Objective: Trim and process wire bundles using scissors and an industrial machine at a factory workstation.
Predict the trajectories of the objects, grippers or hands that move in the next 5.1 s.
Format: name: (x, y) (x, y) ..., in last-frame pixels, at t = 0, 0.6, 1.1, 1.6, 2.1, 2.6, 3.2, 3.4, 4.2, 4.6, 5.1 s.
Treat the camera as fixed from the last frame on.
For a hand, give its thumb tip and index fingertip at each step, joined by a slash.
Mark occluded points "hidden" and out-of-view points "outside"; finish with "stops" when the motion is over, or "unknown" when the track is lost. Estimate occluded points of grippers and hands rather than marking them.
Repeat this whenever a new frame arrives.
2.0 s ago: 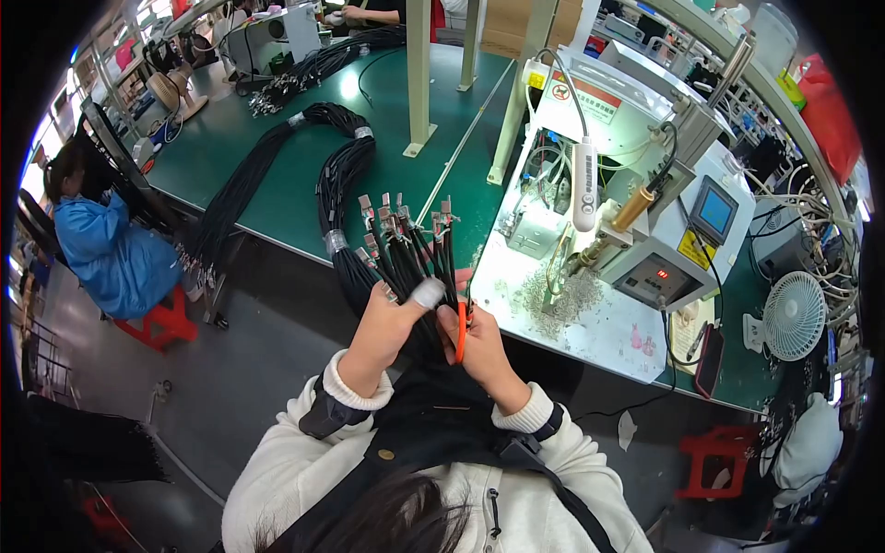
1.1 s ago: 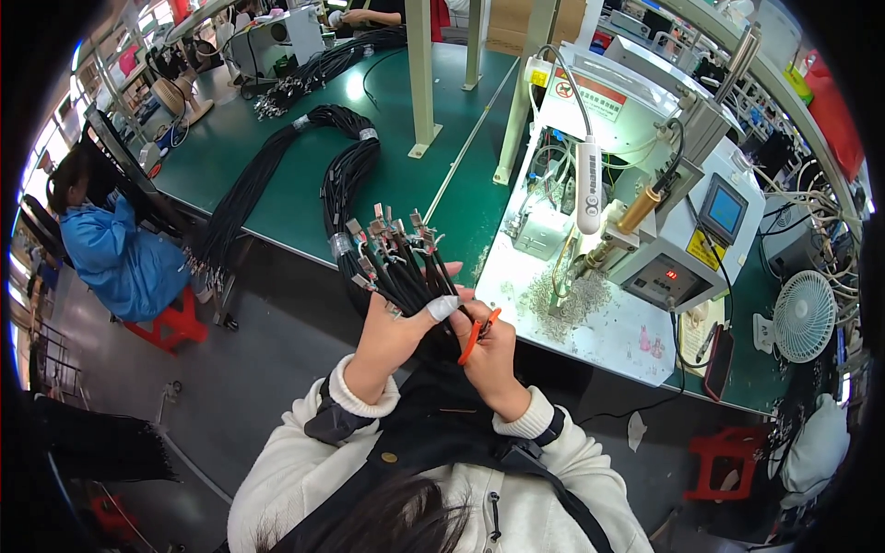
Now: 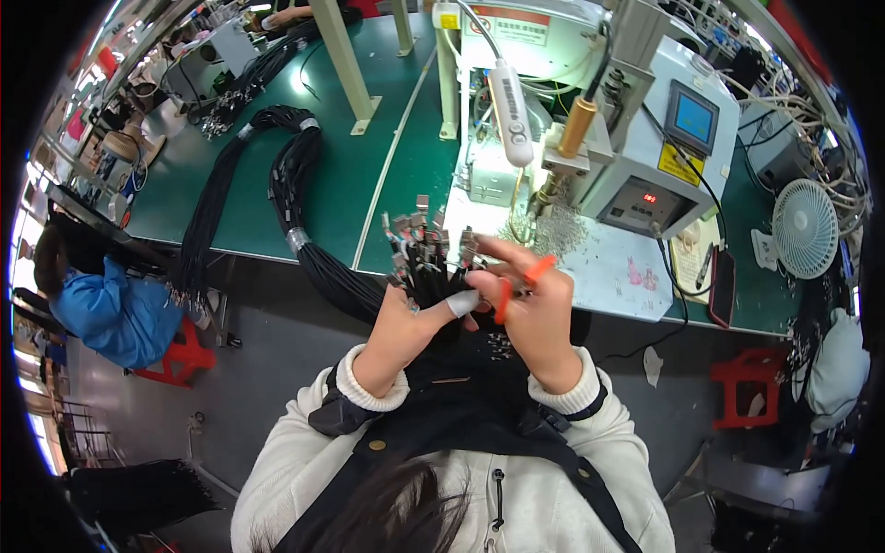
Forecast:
bundle of black cables with metal connectors: (429, 270) (471, 292) (494, 313) (481, 335) (394, 315) (406, 307) (501, 351) (499, 326) (500, 301) (481, 301) (482, 305)
orange-handled scissors: (520, 285) (551, 297) (567, 314) (570, 328) (524, 460) (532, 466) (544, 386) (529, 377) (568, 319) (549, 301) (540, 298)
left hand: (469, 290)/(469, 264) (496, 327)/(501, 304) (483, 338)/(496, 320) (483, 356)/(493, 344) (429, 324)/(431, 305) (440, 319)/(434, 296) (504, 369)/(513, 354) (505, 349)/(516, 333) (521, 311)/(522, 304) (502, 310)/(508, 296) (490, 312)/(511, 303)
right hand: (494, 258)/(490, 245) (509, 292)/(510, 276) (534, 306)/(531, 275) (526, 333)/(525, 314) (515, 466)/(509, 461) (524, 472)/(511, 468) (519, 395)/(517, 330) (520, 366)/(524, 313) (542, 305)/(538, 285) (527, 291)/(526, 307) (518, 285)/(514, 317)

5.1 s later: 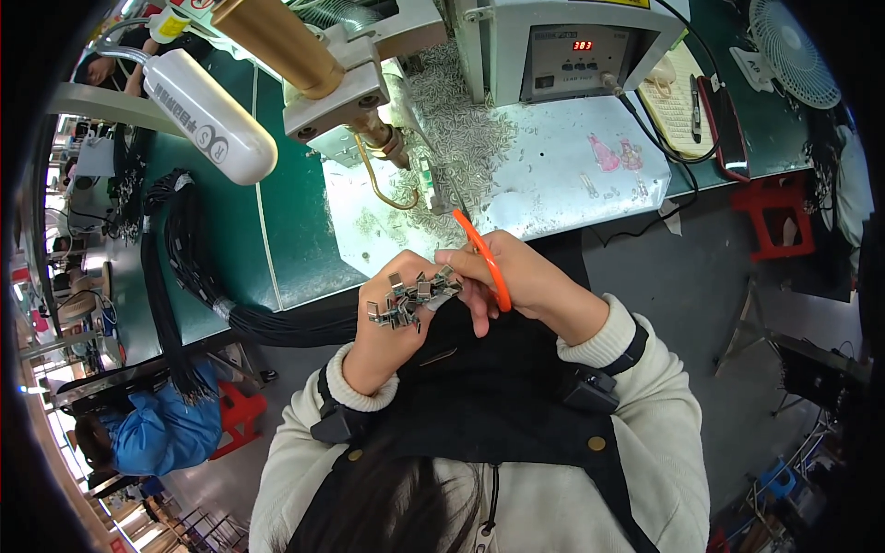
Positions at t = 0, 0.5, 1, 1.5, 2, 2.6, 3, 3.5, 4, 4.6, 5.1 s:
bundle of black cables with metal connectors: (409, 297) (400, 296) (374, 259) (373, 284) (355, 276) (369, 212) (376, 188) (380, 209) (367, 201) (380, 268) (383, 289)
orange-handled scissors: (478, 252) (479, 255) (460, 289) (467, 274) (451, 297) (477, 255) (460, 164) (454, 173) (466, 186) (482, 242) (469, 248)
left hand: (428, 293)/(444, 277) (443, 299)/(439, 277) (404, 271)/(408, 262) (412, 273)/(400, 261) (399, 286)/(393, 268) (399, 215)/(404, 206) (400, 190)/(402, 186) (398, 195)/(397, 191) (395, 197)/(404, 196) (423, 277)/(421, 261) (440, 299)/(432, 282)
right hand: (441, 253)/(456, 290) (440, 249)/(452, 290) (434, 262)/(431, 254) (431, 270)/(432, 256) (432, 310)/(452, 289) (447, 256)/(455, 262) (432, 175)/(439, 184) (430, 181)/(435, 189) (435, 190)/(438, 202) (435, 248)/(434, 232) (440, 258)/(461, 276)

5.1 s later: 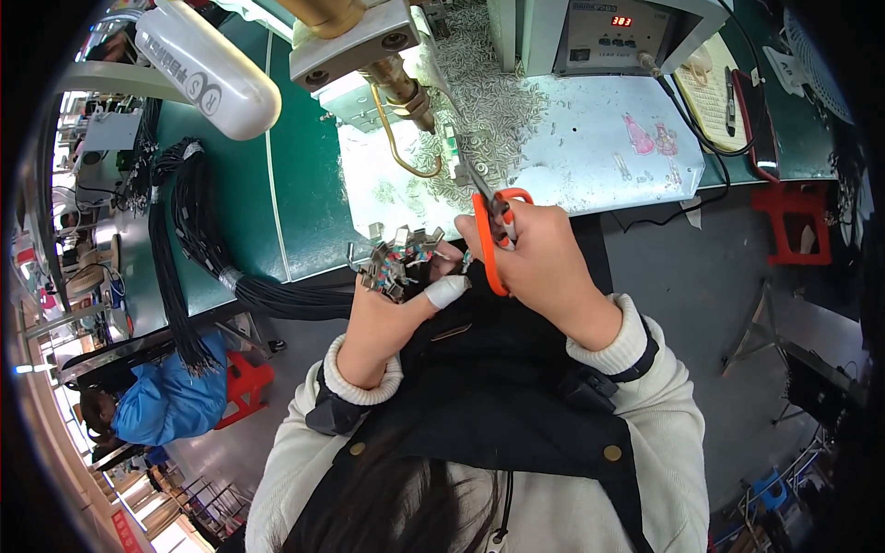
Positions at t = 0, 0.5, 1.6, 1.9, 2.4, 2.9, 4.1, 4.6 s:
bundle of black cables with metal connectors: (398, 264) (388, 244) (387, 252) (385, 252) (387, 255) (384, 275) (372, 252) (387, 167)
orange-handled scissors: (494, 224) (476, 287) (487, 272) (481, 289) (478, 305) (479, 307) (465, 277) (508, 154)
left hand: (460, 278)/(452, 258) (431, 258)/(431, 246) (430, 261)/(433, 249) (427, 259)/(430, 244) (432, 265)/(433, 247) (434, 275)/(416, 253) (418, 256)/(410, 239) (423, 162)/(426, 157)
right hand: (462, 233)/(483, 254) (462, 257)/(455, 244) (461, 259)/(461, 245) (457, 259)/(453, 243) (467, 258)/(457, 249) (462, 267)/(456, 258) (445, 287)/(474, 281) (474, 161)/(483, 170)

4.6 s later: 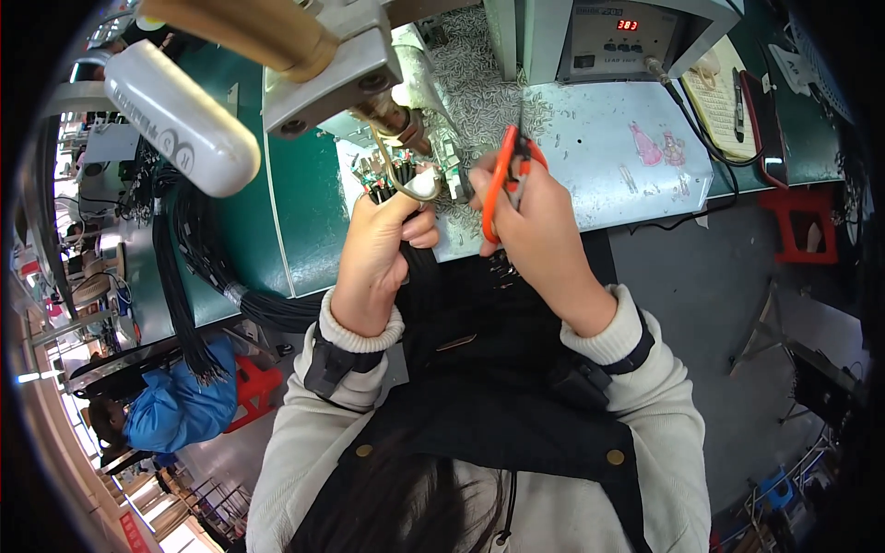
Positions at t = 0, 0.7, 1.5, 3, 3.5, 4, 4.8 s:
bundle of black cables with metal connectors: (387, 184) (385, 191) (378, 203) (365, 233) (387, 284) (384, 262) (389, 293)
orange-handled scissors: (512, 169) (491, 158) (529, 197) (522, 192) (520, 242) (478, 311) (509, 274)
left hand: (425, 178)/(427, 172) (422, 177)/(419, 171) (422, 204)/(419, 193) (413, 226)/(418, 211) (450, 283)/(445, 263) (434, 274)/(431, 262) (449, 280)/(432, 264)
right hand: (477, 177)/(486, 185) (458, 166)/(468, 172) (493, 194)/(493, 203) (471, 198)/(476, 209) (469, 250)/(483, 259) (462, 268)/(465, 258) (468, 271)/(471, 261)

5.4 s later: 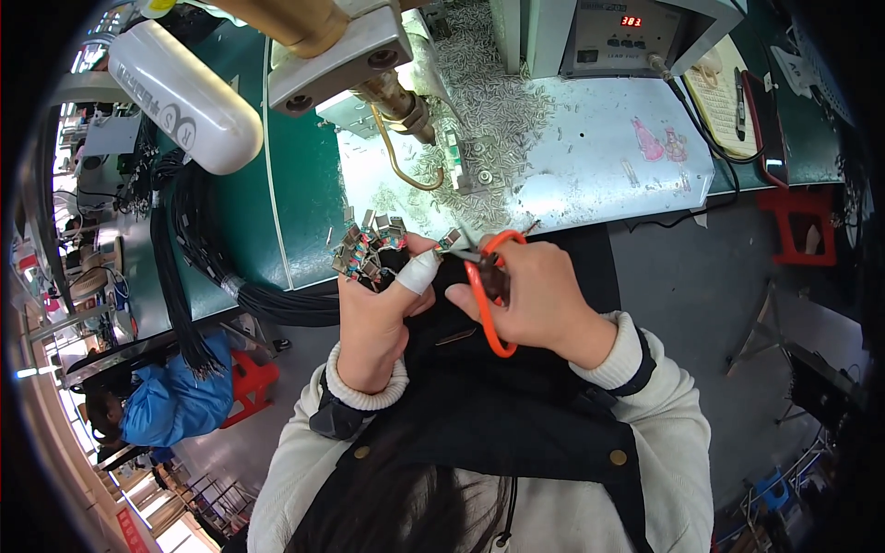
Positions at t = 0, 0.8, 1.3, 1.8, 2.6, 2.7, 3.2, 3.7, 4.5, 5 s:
bundle of black cables with metal connectors: (378, 254) (392, 165) (391, 176) (373, 220) (396, 268) (387, 261) (382, 257) (380, 270) (371, 257) (393, 168)
orange-handled scissors: (487, 276) (497, 140) (496, 146) (524, 184) (497, 226) (490, 230) (491, 301) (490, 309) (475, 276) (512, 157)
left hand: (429, 262)/(422, 245) (424, 165)/(427, 160) (424, 169)/(425, 162) (421, 211)/(424, 198) (452, 262)/(441, 248) (438, 259)/(430, 243) (437, 267)/(425, 246) (439, 270)/(432, 260) (427, 256)/(419, 240) (428, 170)/(429, 161)
right hand: (461, 283)/(488, 273) (465, 155)/(476, 159) (461, 158)/(469, 161) (473, 191)/(476, 191) (456, 226)/(462, 265) (450, 237)/(447, 264) (476, 252)/(458, 238) (477, 264)/(467, 248) (461, 291)/(495, 281) (477, 166)/(492, 177)

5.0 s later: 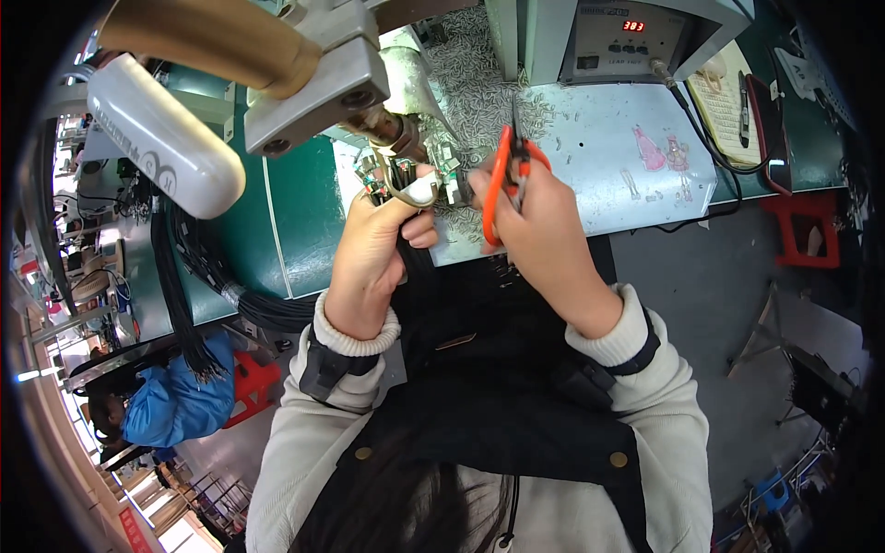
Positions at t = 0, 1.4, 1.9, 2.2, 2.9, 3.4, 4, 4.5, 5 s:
bundle of black cables with metal connectors: (390, 180) (386, 271) (382, 266) (381, 273) (381, 272) (374, 270) (387, 183) (386, 192) (366, 207)
orange-handled scissors: (510, 169) (504, 249) (466, 310) (477, 325) (513, 292) (486, 292) (511, 188) (492, 159) (502, 179)
left hand: (425, 182)/(427, 172) (442, 279)/(440, 262) (431, 276)/(427, 262) (435, 275)/(431, 263) (437, 274)/(430, 257) (436, 274)/(431, 257) (424, 184)/(425, 172) (423, 183)/(417, 177) (422, 216)/(426, 199)
right hand: (474, 179)/(490, 188) (461, 256)/(470, 264) (456, 272)/(455, 251) (479, 281)/(457, 260) (468, 271)/(467, 256) (467, 304)/(499, 291) (471, 198)/(488, 202) (462, 168)/(468, 174) (471, 196)/(474, 201)

